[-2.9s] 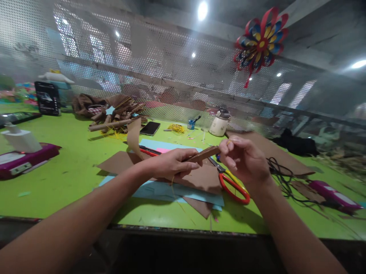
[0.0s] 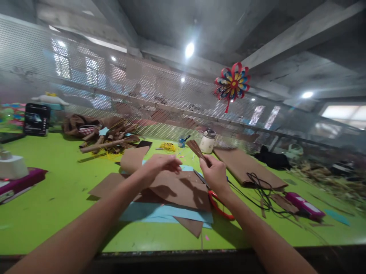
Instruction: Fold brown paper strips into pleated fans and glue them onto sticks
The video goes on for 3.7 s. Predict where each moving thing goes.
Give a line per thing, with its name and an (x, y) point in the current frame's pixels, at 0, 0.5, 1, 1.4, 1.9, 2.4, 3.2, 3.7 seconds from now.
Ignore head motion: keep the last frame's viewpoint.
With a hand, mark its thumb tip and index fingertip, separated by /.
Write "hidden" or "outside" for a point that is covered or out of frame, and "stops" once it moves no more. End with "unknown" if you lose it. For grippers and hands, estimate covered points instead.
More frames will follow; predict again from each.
pleated brown paper bundle with yellow string: (200, 154) (173, 164) (172, 170) (174, 183) (174, 183) (173, 182) (173, 188) (194, 162)
left hand: (176, 156)/(181, 164) (171, 153)/(175, 155) (175, 158)/(179, 163) (184, 172)/(186, 182) (184, 174)/(186, 182) (183, 173)/(184, 180) (187, 181)/(190, 188) (162, 145)/(161, 150)
right hand: (203, 159)/(200, 158) (170, 180)/(174, 171) unknown

